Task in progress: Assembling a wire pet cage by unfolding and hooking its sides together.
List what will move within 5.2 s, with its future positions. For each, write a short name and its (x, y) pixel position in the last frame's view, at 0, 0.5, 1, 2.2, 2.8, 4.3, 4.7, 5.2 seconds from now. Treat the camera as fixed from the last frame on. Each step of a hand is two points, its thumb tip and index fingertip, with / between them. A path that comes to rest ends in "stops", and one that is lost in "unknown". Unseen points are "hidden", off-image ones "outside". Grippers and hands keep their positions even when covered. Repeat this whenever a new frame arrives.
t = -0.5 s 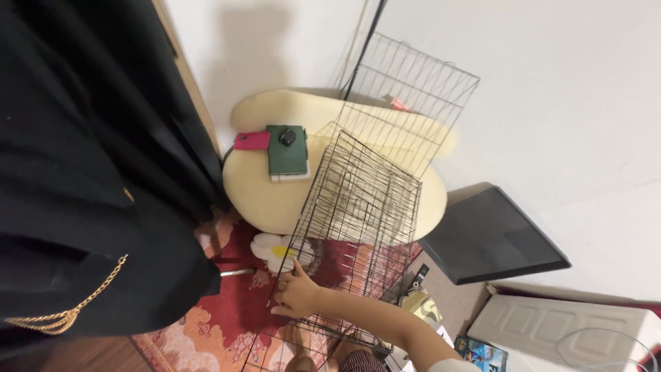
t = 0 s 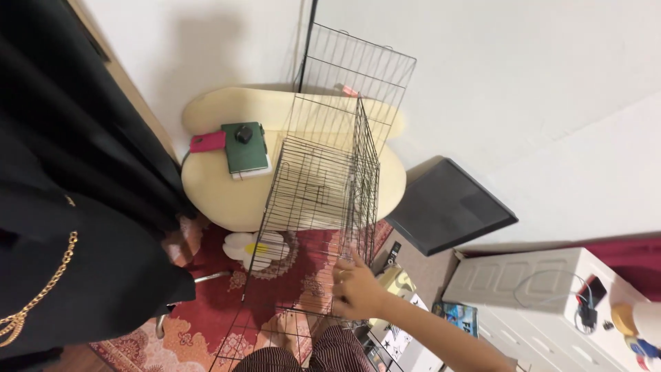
black folding wire pet cage: (320, 207) (334, 215) (348, 204) (353, 205) (361, 208) (354, 207) stops
right hand: (338, 303)/(347, 301) (435, 295)/(440, 254) (487, 294)/(489, 260) (491, 297)/(493, 262) (487, 292)/(489, 258) (487, 290)/(486, 256) (491, 289)/(492, 257) (502, 282)/(505, 248)

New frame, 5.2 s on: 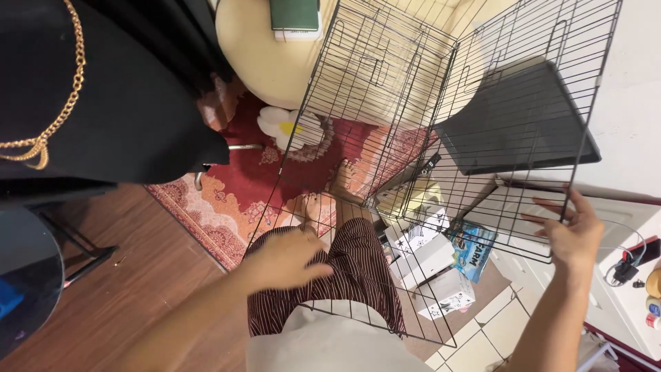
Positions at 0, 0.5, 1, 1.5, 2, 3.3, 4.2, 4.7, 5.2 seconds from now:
black folding wire pet cage: (393, 114) (387, 115) (384, 96) (389, 92) (392, 89) (381, 94) (388, 83) (412, 71) (420, 70)
left hand: (331, 275)/(325, 247) (284, 176)/(270, 170) (286, 162)/(287, 164) (289, 166)/(274, 151) (316, 174)/(324, 162) (324, 186)/(325, 169) (302, 181)/(313, 152) (347, 286)/(365, 271) (396, 129)/(402, 121)
right hand: (549, 221)/(567, 186) (571, 213)/(586, 176) (592, 183)/(605, 145) (589, 180)/(605, 141) (573, 181)/(598, 166) (575, 161)/(572, 165) (594, 157)/(586, 156) (598, 142)/(592, 141) (591, 139)/(585, 139)

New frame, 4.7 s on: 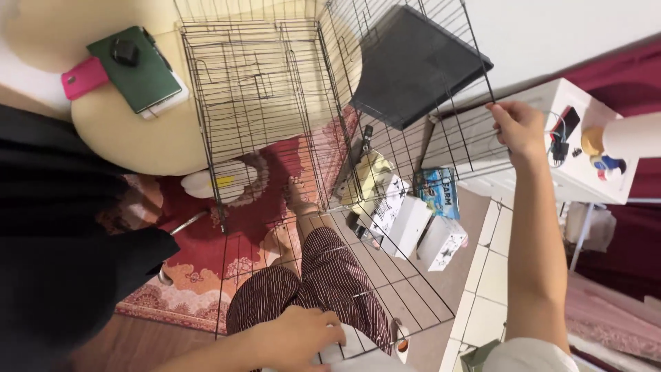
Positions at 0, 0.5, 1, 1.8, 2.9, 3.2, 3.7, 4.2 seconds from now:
black folding wire pet cage: (294, 119) (300, 117) (301, 119) (305, 123) (298, 115) (284, 123) (276, 128) (279, 130)
left hand: (326, 371)/(340, 338) (298, 193)/(301, 182) (298, 160)/(297, 150) (299, 150)/(284, 140) (303, 215)/(285, 212) (312, 329)/(307, 314) (310, 355)/(307, 342) (309, 354)/(308, 342)
right hand: (495, 107)/(489, 106) (487, 106)/(483, 106) (485, 111)/(482, 111) (486, 114)/(485, 106) (493, 120)/(493, 109) (494, 129)/(493, 117) (491, 135)/(490, 122) (496, 141)/(507, 126)

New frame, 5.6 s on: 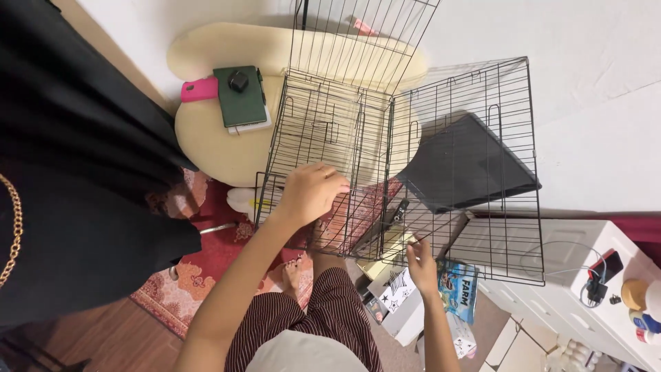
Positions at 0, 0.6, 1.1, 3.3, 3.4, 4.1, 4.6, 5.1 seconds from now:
black folding wire pet cage: (356, 165) (360, 159) (354, 161) (332, 142) (326, 147) (330, 158) (328, 152) (333, 162)
left hand: (343, 189)/(342, 189) (341, 203)/(338, 202) (331, 315)/(327, 307) (286, 283)/(288, 276) (270, 241)/(270, 233) (272, 211)/(273, 225) (267, 202)/(266, 213) (266, 187)/(268, 197)
right hand: (409, 247)/(416, 235) (405, 246)/(409, 236) (511, 266)/(524, 253) (343, 225)/(349, 209) (361, 222)/(374, 210) (382, 221)/(380, 235) (391, 209)/(388, 223) (406, 195)/(403, 212)

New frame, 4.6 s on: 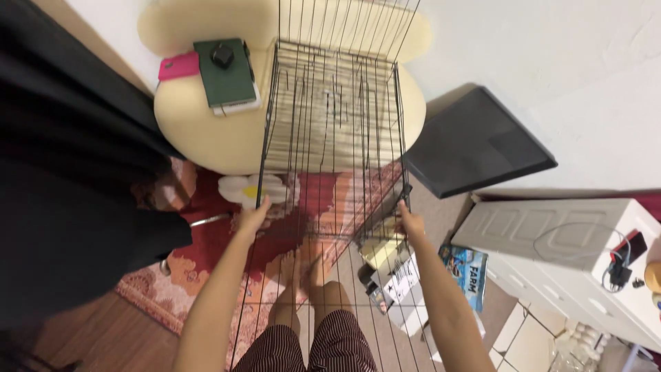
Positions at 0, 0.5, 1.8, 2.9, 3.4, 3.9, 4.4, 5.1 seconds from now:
black folding wire pet cage: (333, 139) (339, 150) (341, 166) (345, 166) (340, 173) (334, 168) stops
left hand: (269, 195)/(268, 206) (266, 179)/(270, 190) (265, 185)/(270, 188) (269, 197)/(278, 204) (268, 199)/(276, 206) (261, 204)/(271, 208) (248, 203)/(268, 205) (259, 210)/(262, 205)
right hand: (401, 200)/(397, 215) (418, 185)/(415, 203) (429, 200)/(420, 214) (390, 226)/(405, 207) (367, 245)/(405, 240) (367, 254)/(406, 237) (306, 233)/(310, 208) (318, 215)/(327, 201)

